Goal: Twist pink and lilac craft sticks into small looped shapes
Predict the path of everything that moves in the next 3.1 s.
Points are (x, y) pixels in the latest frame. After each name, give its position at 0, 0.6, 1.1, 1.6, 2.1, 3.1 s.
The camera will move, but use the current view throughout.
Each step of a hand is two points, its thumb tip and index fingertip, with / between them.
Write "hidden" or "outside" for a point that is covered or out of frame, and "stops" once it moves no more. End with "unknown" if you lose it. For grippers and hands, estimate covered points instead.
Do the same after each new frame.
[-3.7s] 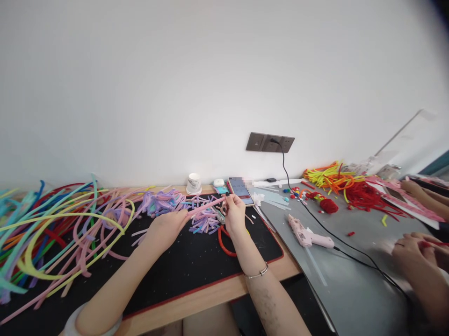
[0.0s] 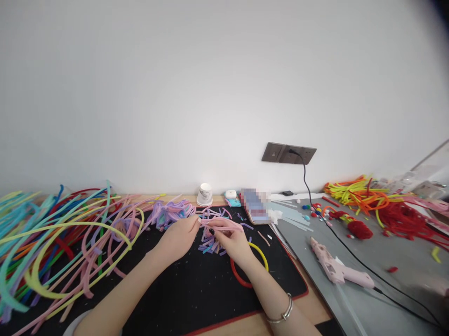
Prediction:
bunch of pink pipe cleaners: (208, 222) (208, 228) (209, 234) (210, 229) (213, 229) (199, 226)
left hand: (198, 220)/(196, 232) (203, 228)/(200, 241) (202, 233)/(196, 244) (206, 231)/(202, 243) (210, 229)/(209, 240) (205, 215)/(207, 217)
right hand: (214, 231)/(208, 226) (210, 232)/(204, 229) (209, 234)/(205, 237) (212, 234)/(209, 237) (215, 227)/(218, 237) (206, 236)/(206, 235)

